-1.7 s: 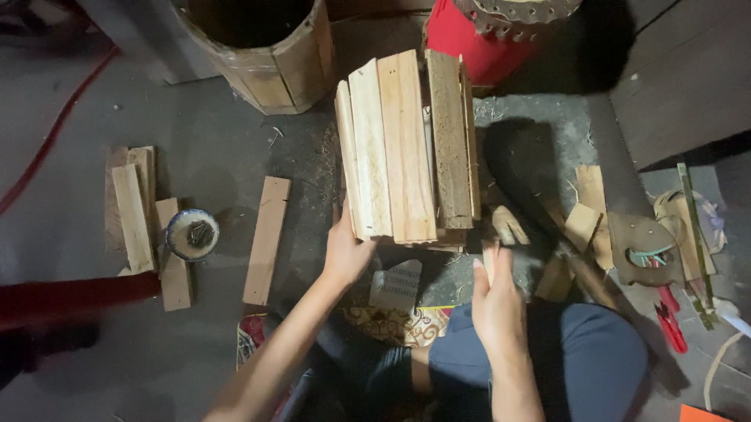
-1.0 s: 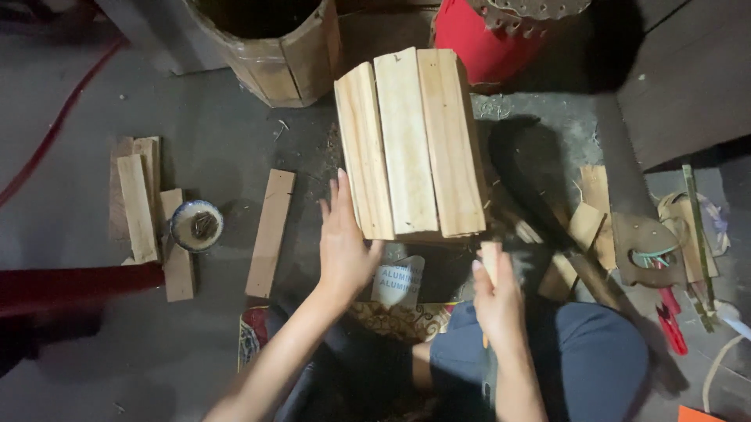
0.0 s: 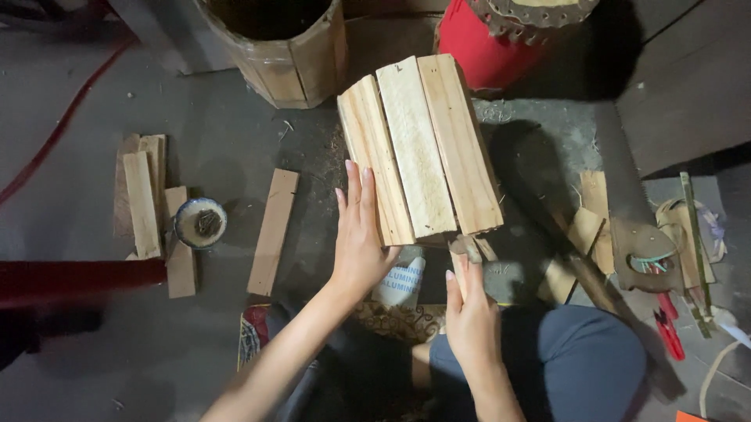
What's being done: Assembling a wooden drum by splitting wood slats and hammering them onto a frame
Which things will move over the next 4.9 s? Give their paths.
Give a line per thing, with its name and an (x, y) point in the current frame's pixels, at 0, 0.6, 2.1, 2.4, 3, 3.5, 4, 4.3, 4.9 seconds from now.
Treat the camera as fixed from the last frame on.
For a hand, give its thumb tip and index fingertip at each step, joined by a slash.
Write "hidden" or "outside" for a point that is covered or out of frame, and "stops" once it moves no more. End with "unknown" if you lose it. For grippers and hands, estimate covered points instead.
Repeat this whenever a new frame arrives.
wooden slat drum shell: (420, 152) (418, 152) (434, 169) (426, 179) (421, 162) (414, 170) (410, 183) stops
claw hammer: (467, 291) (517, 304) (474, 330) stops
left hand: (402, 230)/(368, 171) (405, 243)/(339, 186) (361, 182)/(338, 200) (362, 162)/(344, 188) (374, 172)/(309, 108) (367, 199)/(323, 145) (363, 206)/(317, 153) (366, 206)/(322, 153) (391, 234)/(363, 206)
right hand: (451, 282)/(467, 251) (504, 301)/(505, 298) (512, 224)/(513, 213) (500, 221)/(495, 208) (548, 134)/(552, 97) (492, 107)/(477, 102) (486, 126)/(476, 121) (487, 123)/(480, 119) (464, 133)/(468, 107)

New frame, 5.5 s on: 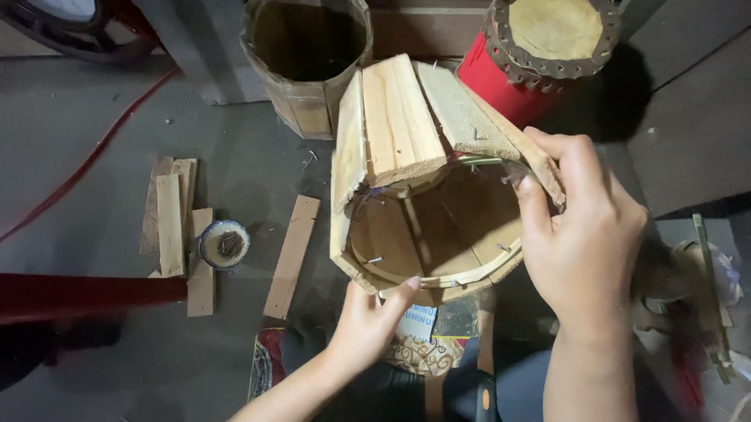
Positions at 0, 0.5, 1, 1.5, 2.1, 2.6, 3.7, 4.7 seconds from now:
wooden slat drum shell: (434, 176) (416, 156) (444, 169) (453, 164) (457, 166) (448, 168) stops
claw hammer: (485, 349) (485, 349) (485, 349) (485, 349) (483, 340) (482, 341) (480, 291) (481, 291)
left hand: (410, 287)/(414, 287) (403, 256)/(342, 176) (427, 251)/(415, 173) (426, 244)/(437, 167) (462, 175)/(461, 132) (496, 174)/(506, 150) (501, 178)/(498, 153) (504, 183)/(502, 154)
right hand: (533, 187)/(537, 140) (484, 202)/(500, 200) (469, 239)/(495, 220) (459, 280)/(507, 253) (467, 336)/(490, 319) (471, 311)/(470, 319) (466, 289)/(474, 288) (464, 291)/(470, 284)

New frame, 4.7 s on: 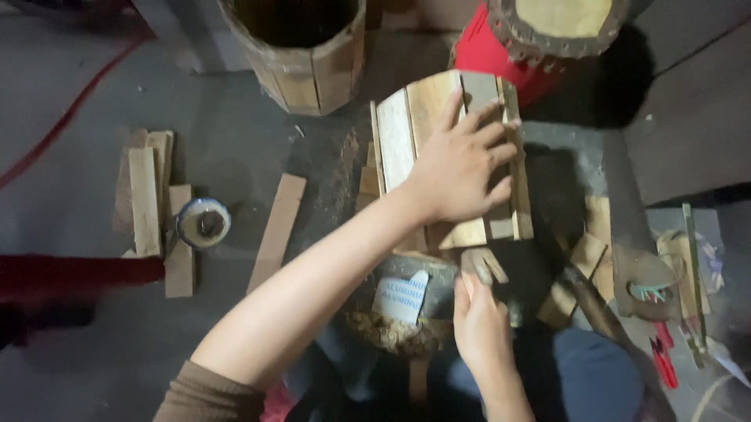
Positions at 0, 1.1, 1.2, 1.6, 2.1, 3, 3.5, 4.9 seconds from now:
wooden slat drum shell: (451, 159) (451, 166) (449, 166) (449, 166) (438, 165) (433, 160) (453, 159) (446, 152)
claw hammer: (478, 293) (439, 344) (442, 350) stops
left hand: (509, 182)/(507, 149) (511, 175)/(522, 117) (510, 176)/(518, 103) (349, 169)/(349, 147) (387, 177)/(377, 161) (411, 170)/(366, 146) (493, 182)/(516, 130) (497, 175)/(496, 126)
right hand: (459, 290)/(466, 282) (438, 345)/(452, 323) (444, 328)/(461, 306) (545, 239)/(545, 217) (518, 199)/(510, 181) (508, 208)/(498, 201) (451, 270)/(478, 247) (430, 264)/(436, 242)

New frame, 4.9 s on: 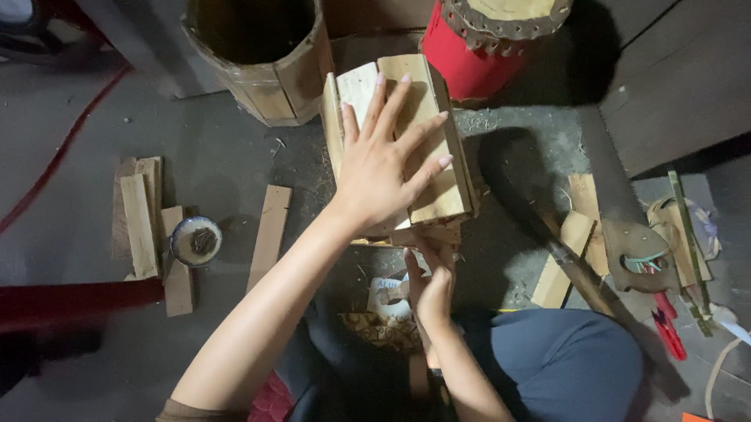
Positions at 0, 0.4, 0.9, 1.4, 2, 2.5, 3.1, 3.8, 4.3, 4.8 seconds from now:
wooden slat drum shell: (399, 145) (393, 146) (405, 144) (422, 140) (416, 141) (415, 144) (414, 145) (415, 144) (423, 144) (466, 141)
claw hammer: (420, 328) (420, 328) (426, 328) (469, 315) (456, 295) (458, 295) (458, 287) (443, 334) (438, 332) (441, 339)
left hand: (447, 160)/(442, 115) (434, 161)/(433, 115) (462, 161)/(456, 112) (487, 153)/(476, 110) (478, 156)/(468, 113) (477, 158)/(468, 115) (475, 159)/(467, 116) (477, 158)/(468, 116) (509, 156)/(493, 107) (417, 230)/(376, 169)
right hand: (409, 256)/(412, 234) (413, 283)/(434, 257) (414, 314)/(410, 316) (451, 300)/(458, 281) (453, 274)/(451, 264) (439, 270)/(450, 269) (444, 277)/(460, 254) (438, 325)/(438, 313) (425, 331)/(432, 324) (489, 250)/(543, 229)

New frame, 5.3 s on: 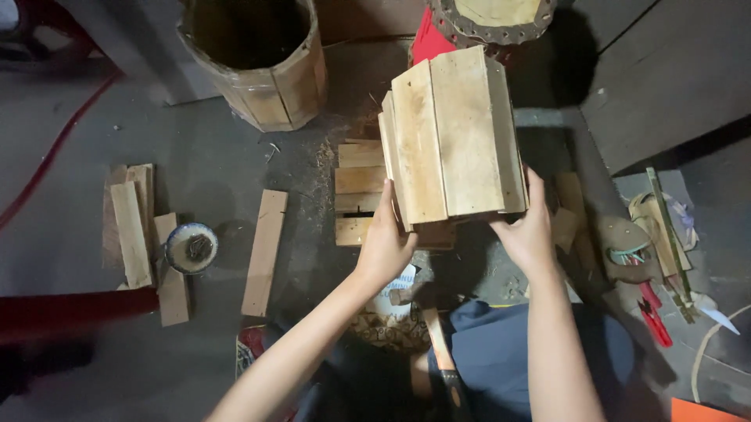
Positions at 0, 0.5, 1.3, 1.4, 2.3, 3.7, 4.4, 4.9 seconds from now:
wooden slat drum shell: (452, 141) (441, 143) (412, 159) (412, 161) (410, 160) (406, 240) (388, 148) (409, 154)
left hand: (411, 234)/(386, 180) (401, 235)/(374, 186) (373, 240)/(378, 182) (375, 238)/(381, 180) (369, 240)/(378, 182) (348, 333)/(353, 277) (376, 224)/(384, 225) (414, 258)/(424, 255)
right hand: (479, 215)/(517, 166) (496, 204)/(506, 156) (459, 251)/(457, 248) (452, 252)/(479, 228) (443, 269)/(431, 244) (496, 272)/(481, 246) (476, 221)/(486, 198) (453, 212)/(467, 198)

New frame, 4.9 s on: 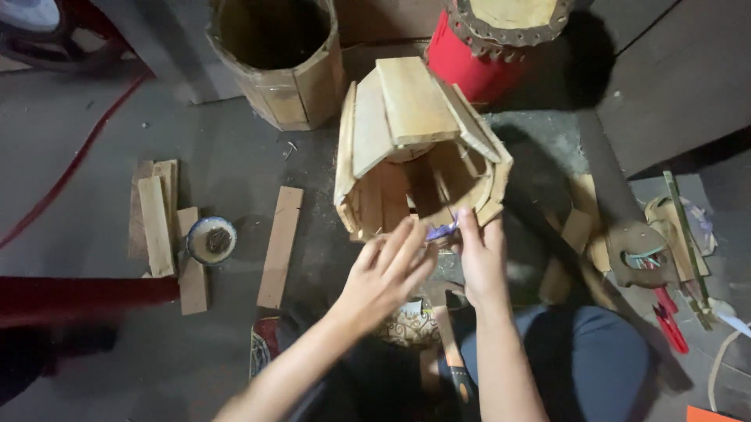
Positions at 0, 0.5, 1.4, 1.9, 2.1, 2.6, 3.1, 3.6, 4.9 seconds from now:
wooden slat drum shell: (420, 152) (407, 161) (402, 144) (399, 146) (403, 147) (396, 150) (400, 148) (404, 146) (374, 151)
claw hammer: (447, 335) (447, 335) (445, 334) (446, 336) (451, 312) (453, 277) (453, 278) (445, 305) (434, 325)
left hand: (423, 251)/(432, 247) (353, 212)/(333, 169) (373, 218)/(349, 170) (365, 217)/(355, 166) (373, 213)/(369, 167) (390, 209)/(374, 164) (387, 208)/(378, 162) (377, 213)/(377, 160) (335, 215)/(337, 145)
right hand: (462, 209)/(476, 196) (461, 212)/(466, 205) (429, 310)/(449, 291) (428, 305)/(434, 314) (434, 295)/(444, 288) (432, 246)/(442, 260) (432, 252)/(443, 263) (424, 284)/(451, 275) (424, 238)/(428, 230)

